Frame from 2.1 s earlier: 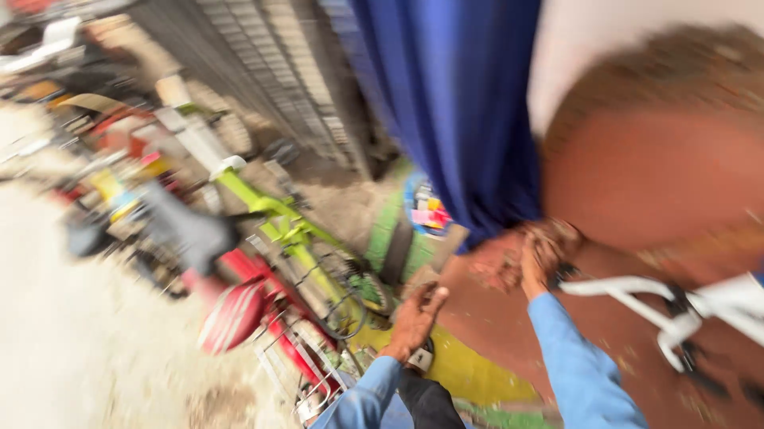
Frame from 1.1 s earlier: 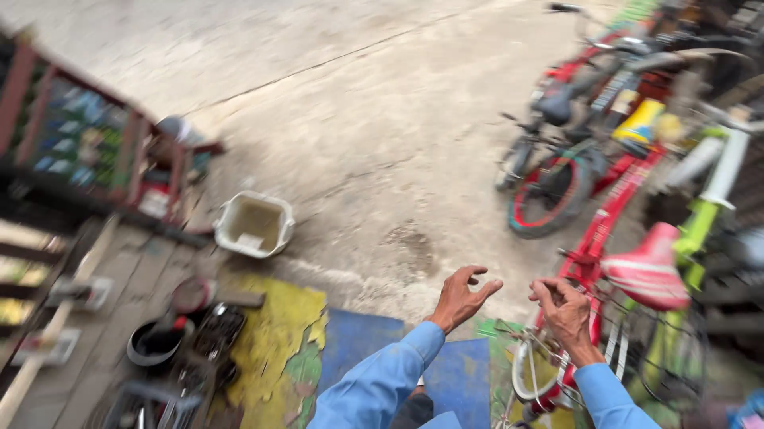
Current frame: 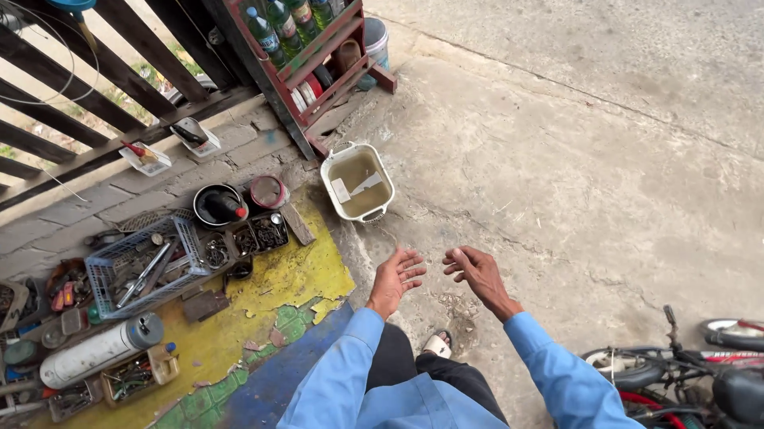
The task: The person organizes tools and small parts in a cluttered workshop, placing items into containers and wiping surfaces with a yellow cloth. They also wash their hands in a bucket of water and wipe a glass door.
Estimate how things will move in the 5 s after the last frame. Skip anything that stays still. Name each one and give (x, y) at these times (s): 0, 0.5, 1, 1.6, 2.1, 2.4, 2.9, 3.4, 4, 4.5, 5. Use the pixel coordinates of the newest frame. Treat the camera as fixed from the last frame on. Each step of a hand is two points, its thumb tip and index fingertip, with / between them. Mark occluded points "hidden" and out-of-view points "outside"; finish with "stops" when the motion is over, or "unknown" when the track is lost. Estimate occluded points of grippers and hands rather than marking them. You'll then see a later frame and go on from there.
white plastic basin: (357, 182) (357, 182) (357, 182) (357, 182) (357, 182) (357, 182) (371, 186) (370, 186) (368, 189) (351, 232) (279, 337)
left hand: (399, 249)/(415, 254) (386, 185)/(407, 191) (378, 155)/(392, 160) (353, 165)/(364, 166) (362, 204)/(370, 204) (376, 210)/(385, 212) (386, 216)/(387, 229) (387, 220)/(391, 226) (386, 230)/(390, 238) (365, 284)/(374, 296) (307, 403)/(316, 411)
right hand: (455, 253)/(447, 256) (429, 173)/(424, 184) (405, 132)/(406, 145) (363, 122)/(369, 129) (353, 145)/(354, 143) (355, 153)/(352, 148) (358, 159)/(351, 155) (353, 159)/(353, 155) (338, 163)/(338, 158) (308, 205)/(305, 197) (224, 303)/(221, 293)

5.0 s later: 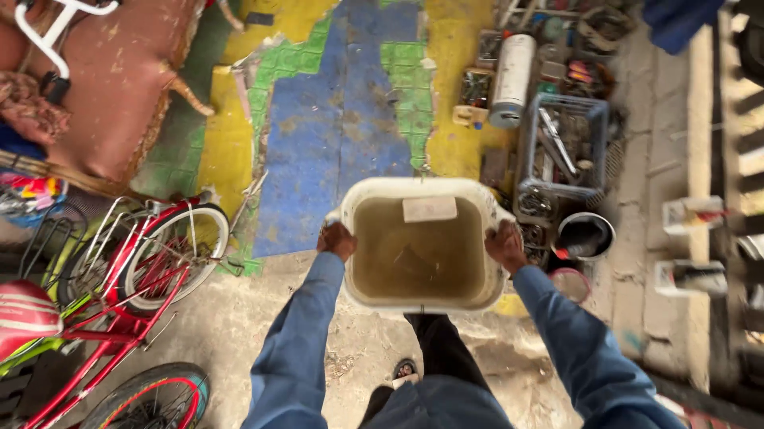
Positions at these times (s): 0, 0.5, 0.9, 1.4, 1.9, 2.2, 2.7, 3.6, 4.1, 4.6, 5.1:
white plastic basin: (420, 244) (395, 97) (376, 4) outside outside outside outside outside outside outside outside
left hand: (355, 231)/(345, 232) (328, 100)/(317, 99) outside/(306, 4) outside outside outside outside outside outside outside outside
right hand: (484, 220)/(495, 222) (453, 64)/(464, 66) outside outside outside outside outside outside outside outside outside

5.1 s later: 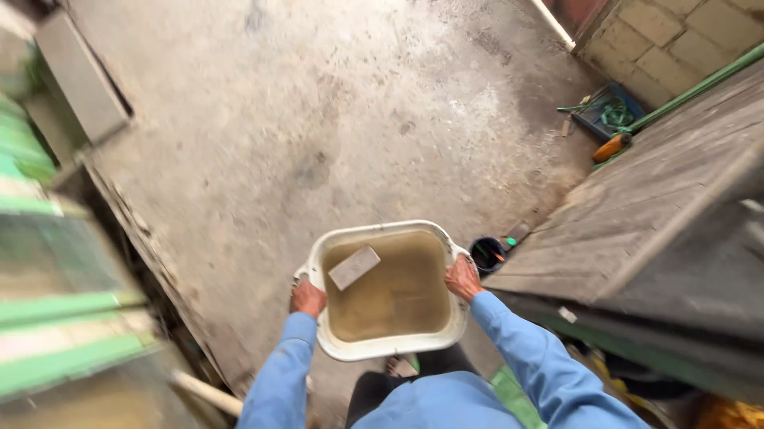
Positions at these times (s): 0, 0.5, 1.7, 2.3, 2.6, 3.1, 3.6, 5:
white plastic basin: (387, 288) (401, 188) (545, 112) (558, 142) (556, 153) (555, 167) (548, 174) (559, 170)
left hand: (319, 288)/(313, 290) (347, 174)/(339, 175) (543, 84)/(541, 79) (574, 127)/(573, 125) (572, 143)/(572, 142) (573, 161)/(575, 161) (569, 165)/(572, 162) (560, 183)/(551, 197)
right hand: (443, 262)/(453, 257) (455, 203)/(472, 205) (526, 175)/(527, 188) (526, 189)/(520, 198) (528, 194)/(522, 204) (529, 207)/(522, 216) (519, 211)/(517, 221) (575, 172)/(578, 184)

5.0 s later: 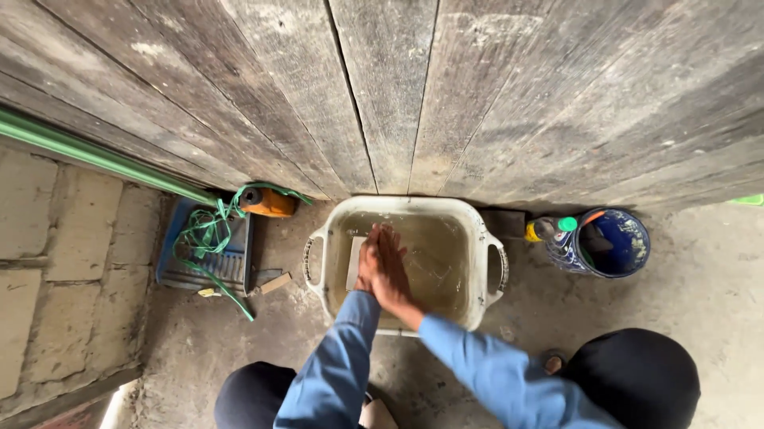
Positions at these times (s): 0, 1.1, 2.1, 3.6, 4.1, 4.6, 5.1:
left hand: (377, 236)/(399, 230) (402, 246)/(398, 238) (411, 243)/(415, 250) unknown
right hand: (373, 233)/(381, 213) (377, 249)/(380, 250) (388, 230)/(375, 244) unknown

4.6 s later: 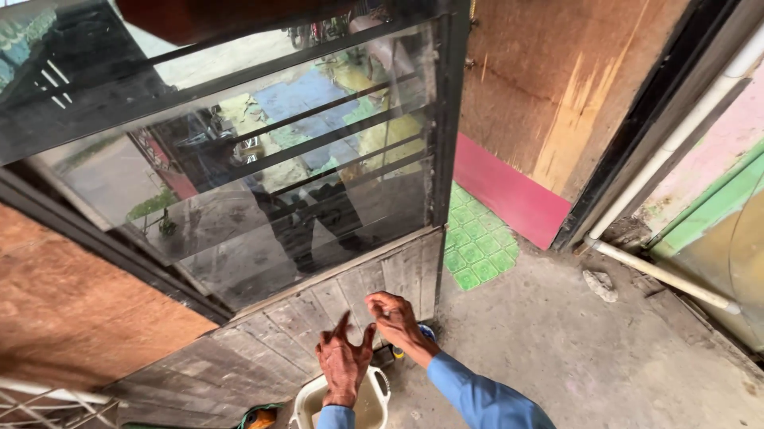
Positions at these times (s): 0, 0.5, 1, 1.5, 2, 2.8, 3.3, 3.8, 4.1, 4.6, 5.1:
glass louver window slat: (227, 66) (227, 66) (227, 66) (208, 46) (206, 54) (204, 49) (228, 63) (228, 63) (228, 63) hidden hidden
left hand: (374, 329)/(346, 309) (365, 246)/(336, 224) (380, 188)/(356, 154) (286, 122)/(232, 62) (281, 118)/(239, 73) (300, 116)/(244, 80) (323, 171)/(276, 140) (470, 268)/(460, 246) (530, 323)/(533, 315) (547, 269)/(539, 257) (521, 216)/(512, 214)
right hand: (369, 301)/(368, 301) (440, 249)/(433, 251) (451, 203)/(450, 187) (426, 78)/(431, 16) (419, 76)/(418, 27) (408, 77)/(407, 30) (450, 147)/(449, 126) (494, 248)/(488, 241) (530, 289)/(517, 288) (549, 284)/(542, 279) (526, 228)/(525, 220)

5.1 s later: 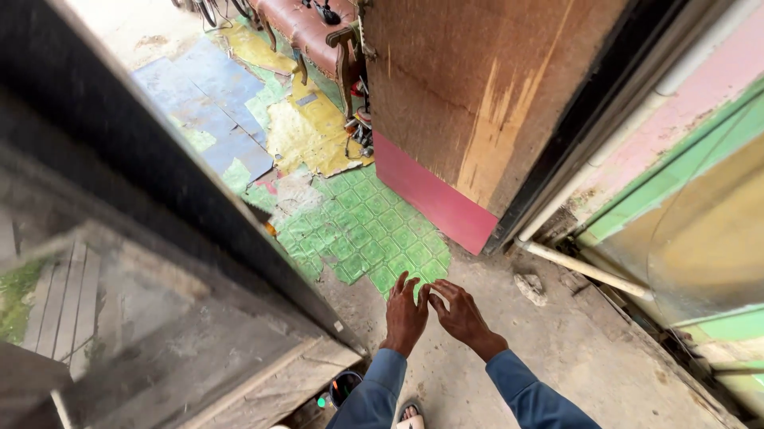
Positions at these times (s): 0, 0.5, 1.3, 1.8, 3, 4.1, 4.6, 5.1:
yellow cloth: hidden (233, 233) (233, 233) (233, 233) (197, 207) (170, 120) (203, 114) (201, 124)
left hand: (426, 287)/(418, 280) (399, 246)/(392, 241) (356, 164)/(344, 170) (293, 151)/(282, 158) (162, 233)/(162, 232) (202, 188)/(202, 189) (226, 140)/(232, 149) (177, 137)/(180, 137)
right hand: (433, 298)/(433, 284) (407, 250)/(404, 240) (362, 168)/(356, 164) (313, 143)/(311, 142) (213, 167)/(207, 170) (168, 90)/(160, 100) (186, 86)/(179, 92) (202, 94)/(206, 95)

